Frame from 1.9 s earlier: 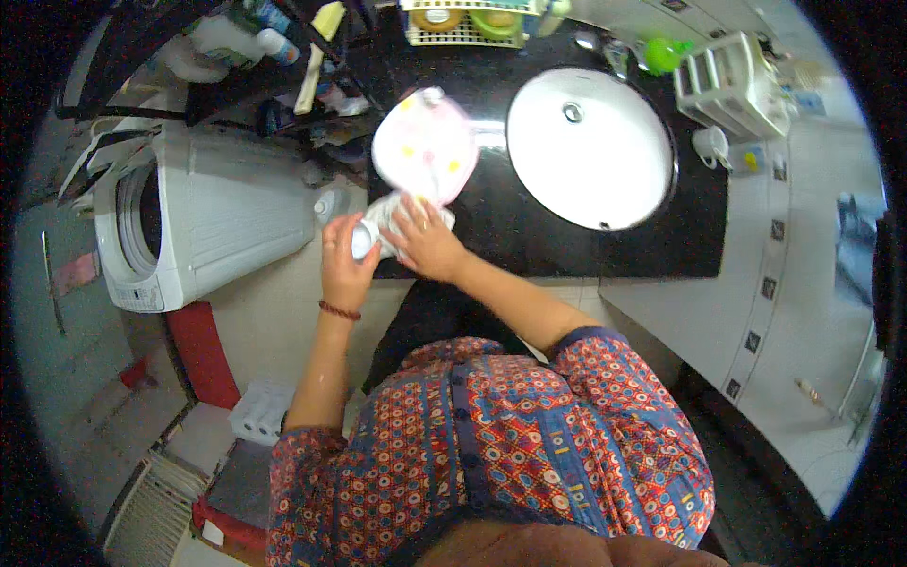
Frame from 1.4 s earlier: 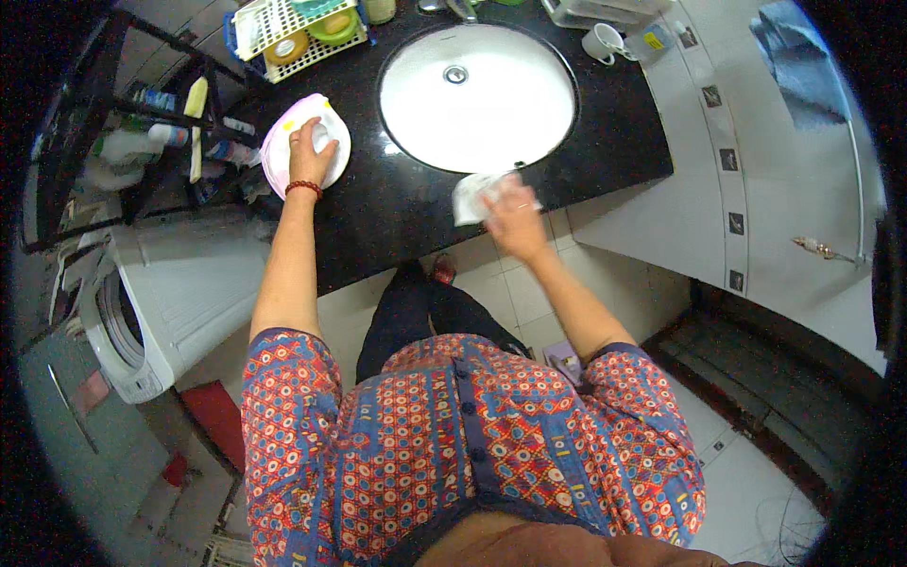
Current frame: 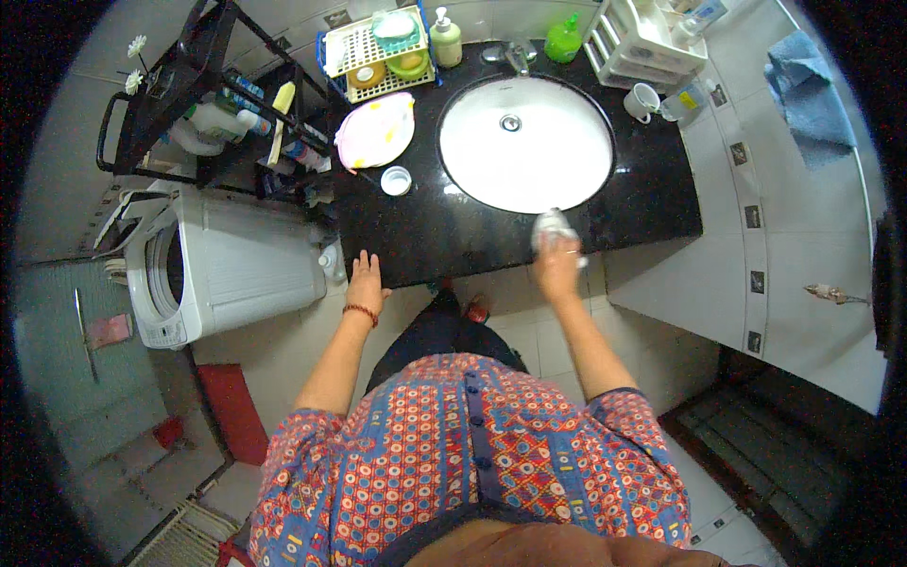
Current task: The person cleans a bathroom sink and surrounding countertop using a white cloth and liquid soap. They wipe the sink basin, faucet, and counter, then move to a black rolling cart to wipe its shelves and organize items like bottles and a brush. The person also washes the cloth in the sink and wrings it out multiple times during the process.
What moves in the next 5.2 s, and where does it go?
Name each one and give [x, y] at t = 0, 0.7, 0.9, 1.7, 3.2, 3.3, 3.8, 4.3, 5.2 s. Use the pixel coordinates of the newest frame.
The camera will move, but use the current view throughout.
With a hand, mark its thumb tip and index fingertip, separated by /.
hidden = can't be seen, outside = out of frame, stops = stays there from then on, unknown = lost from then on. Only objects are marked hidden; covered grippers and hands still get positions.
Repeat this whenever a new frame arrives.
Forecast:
white cloth: [554, 231] [429, 274] [409, 277] [235, 245] [247, 3] [230, 20] [172, 132] [113, 192] [154, 63]
left hand: [387, 288]/[374, 253] [390, 285]/[379, 252] [390, 274]/[384, 255] [220, 234]/[238, 222] [209, 94]/[205, 94] [209, 97]/[205, 97] [199, 100]/[193, 93] [103, 190]/[113, 170] [145, 65]/[153, 64]
right hand: [542, 259]/[544, 234] [444, 293]/[428, 280] [413, 272]/[404, 259] [256, 231]/[268, 199] outside [226, 13]/outside [179, 120]/[177, 106] [164, 136]/[148, 98] [184, 115]/[183, 110]

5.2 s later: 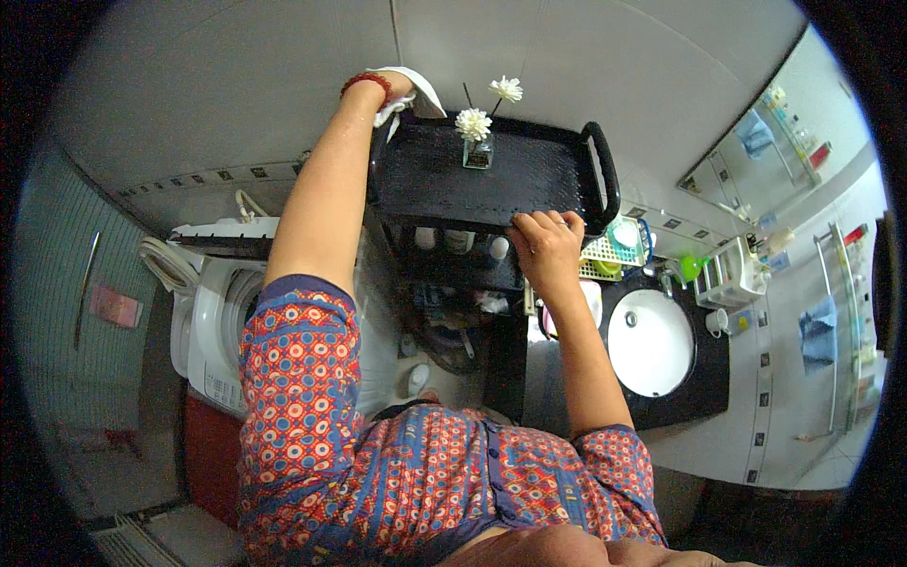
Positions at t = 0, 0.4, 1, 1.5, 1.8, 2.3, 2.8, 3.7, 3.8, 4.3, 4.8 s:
white cloth: [411, 94] [361, 133] [513, 232] [599, 210] [573, 194] [601, 228] [604, 243] [586, 261] [597, 262] [676, 381] [683, 365]
glass diffuser with white flowers: [476, 145] [476, 145] [476, 145] [466, 141] [499, 123] [569, 187] [583, 200] [574, 216] [581, 224] [549, 357] [544, 362]
left hand: [407, 87]/[401, 91] [393, 124]/[379, 114] [528, 243]/[536, 186] [474, 164]/[463, 126] [505, 152]/[492, 118] [568, 220]/[577, 182] [585, 234]/[589, 195] [579, 250]/[583, 208] [583, 255]/[585, 214] [549, 375]/[550, 350] [546, 380]/[542, 352]
right hand: [515, 231]/[521, 227] [513, 227]/[520, 222] [565, 220]/[549, 195] [636, 209]/[623, 178] [589, 202]/[587, 169] [598, 174]/[574, 171] [622, 195]/[605, 192] [609, 232]/[607, 221] [609, 241]/[616, 239] [707, 381]/[699, 376] [720, 364]/[710, 358]

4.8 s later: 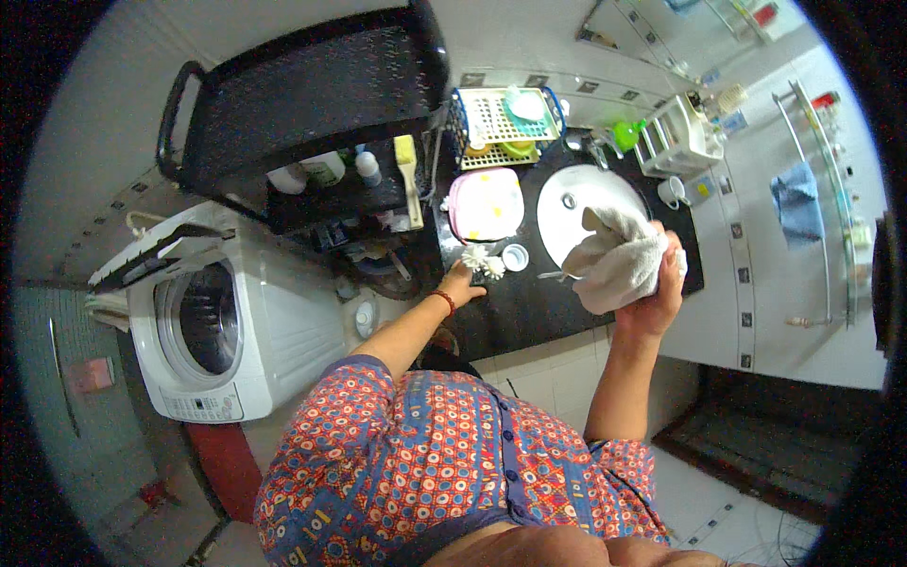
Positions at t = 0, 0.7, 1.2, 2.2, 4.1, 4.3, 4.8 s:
white cloth: [618, 261] [353, 62] [266, 88] [271, 88] [298, 97] [287, 102] [332, 85]
glass diffuser with white flowers: [478, 271] [458, 276] stops
left hand: [483, 291]/[472, 261] [209, 137]/[199, 112] [220, 146]/[211, 119] [224, 139]/[209, 116] [221, 145]/[207, 122] [217, 152]/[208, 121] [215, 140]/[210, 120]
right hand: [671, 256]/[657, 247] [341, 84]/[375, 40] [262, 99]/[265, 78] [268, 110]/[262, 98] [255, 85]/[265, 81] [250, 83]/[253, 78] [315, 66]/[312, 51]

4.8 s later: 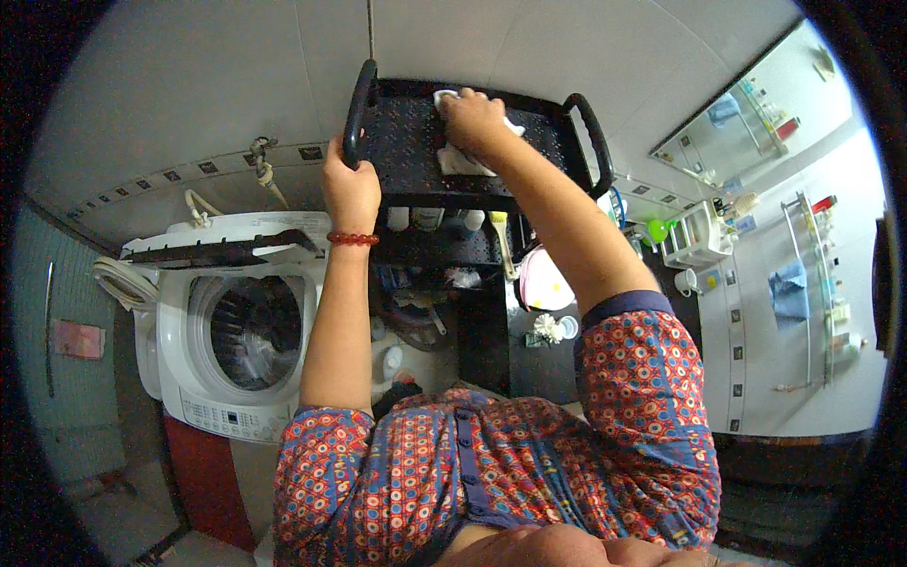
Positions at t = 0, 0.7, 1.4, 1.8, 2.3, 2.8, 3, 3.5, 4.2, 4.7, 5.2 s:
white cloth: [462, 145] [520, 178] [413, 182] [545, 155] [506, 132] [522, 164] [491, 150] [425, 127] [404, 147] [425, 82] [540, 106]
left hand: [359, 158]/[356, 135] [357, 160]/[354, 137] [359, 161]/[350, 135] [356, 158]/[348, 134] [358, 162]/[350, 137] [357, 161]/[347, 137] [354, 161]/[346, 138] [363, 155]/[347, 138] [363, 141]/[340, 133] [365, 150]/[351, 134] [358, 163]/[364, 140]
right hand: [453, 121]/[449, 104] [533, 179]/[539, 176] [455, 188]/[423, 190] [547, 194]/[533, 181] [467, 131]/[465, 123] [502, 161]/[492, 153] [472, 119]/[470, 104] [397, 153]/[376, 150] [375, 179]/[359, 170] [424, 105]/[399, 87] [532, 129]/[531, 109]

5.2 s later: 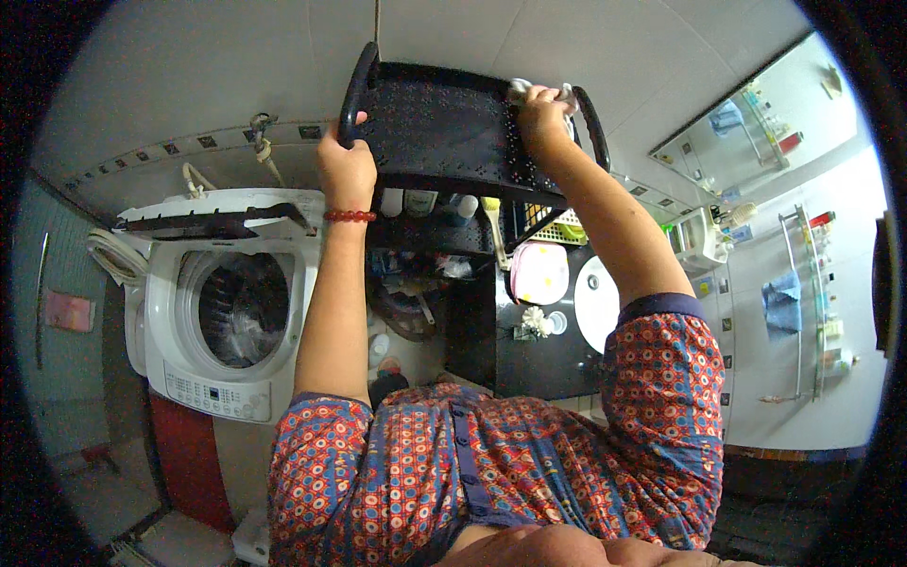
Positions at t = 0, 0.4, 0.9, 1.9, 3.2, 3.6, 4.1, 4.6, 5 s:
white cloth: [541, 99] [560, 178] [406, 149] [529, 156] stops
spray bottle with blue nozzle: [391, 203] [391, 203] [391, 203] [395, 204] [395, 288] [566, 292] [593, 299] [582, 305] [584, 310]
spray bottle with green nozzle: [419, 203] [419, 203] [419, 203] [419, 203] [488, 261] [630, 353] [607, 366] [599, 365] [622, 360]
green bottle with blue label: hidden hidden hidden hidden hidden hidden [475, 189] [475, 189] [465, 215]
left hand: [355, 142]/[362, 119] [350, 140]/[357, 114] [351, 132]/[354, 113] [410, 210]/[385, 195] [393, 304]/[388, 273] [552, 321]/[557, 288] [579, 309]/[586, 294] [566, 312]/[578, 292] [462, 241]/[455, 223]
right hand: [532, 121]/[532, 102] [541, 172]/[546, 162] [385, 129]/[389, 142] [500, 262]/[499, 254] [481, 288]/[490, 261] [627, 357]/[635, 351] [597, 373]/[608, 365] [590, 382]/[608, 373] [546, 377]/[552, 373]

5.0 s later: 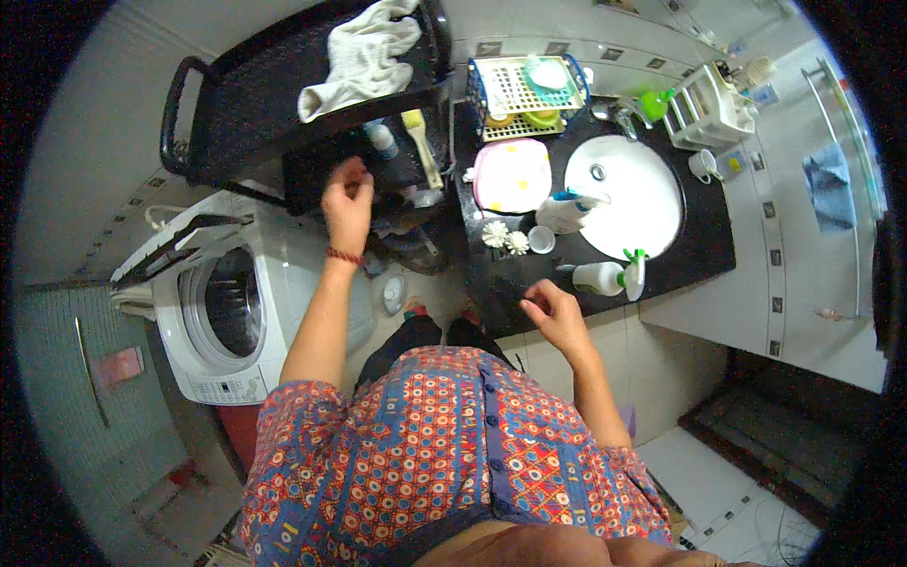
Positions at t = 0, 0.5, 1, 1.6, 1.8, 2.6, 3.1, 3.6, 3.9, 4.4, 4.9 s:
white cloth: [366, 60] [366, 60] [366, 60] [366, 60] [366, 60] [366, 60] [367, 52] [351, 224] [445, 225] [497, 185] [544, 238]
green bottle with blue label: [364, 148] [356, 195] [349, 246] [528, 287] [530, 282] [400, 279] [350, 223] [415, 237] [463, 249] [446, 202] [496, 196]
small blue bottle with white cap: [381, 139] [389, 143] [395, 196] [555, 272] stops
left hand: [376, 174]/[364, 158] [359, 130]/[342, 116] [356, 276]/[333, 240] [517, 304]/[521, 271] [520, 302]/[521, 264] [412, 302]/[390, 271] [373, 247]/[340, 209] [387, 233]/[368, 197] [419, 265]/[404, 216] [460, 220]/[447, 189] [479, 210]/[489, 179]
right hand: [524, 304]/[533, 298] [389, 164]/[400, 120] [396, 211]/[403, 181] [554, 280]/[569, 266] [558, 287]/[578, 264] [493, 247]/[493, 238] [363, 61]/[350, 29] [351, 236]/[336, 198] [442, 160]/[459, 167] [467, 203]/[486, 174] [529, 259]/[545, 203]

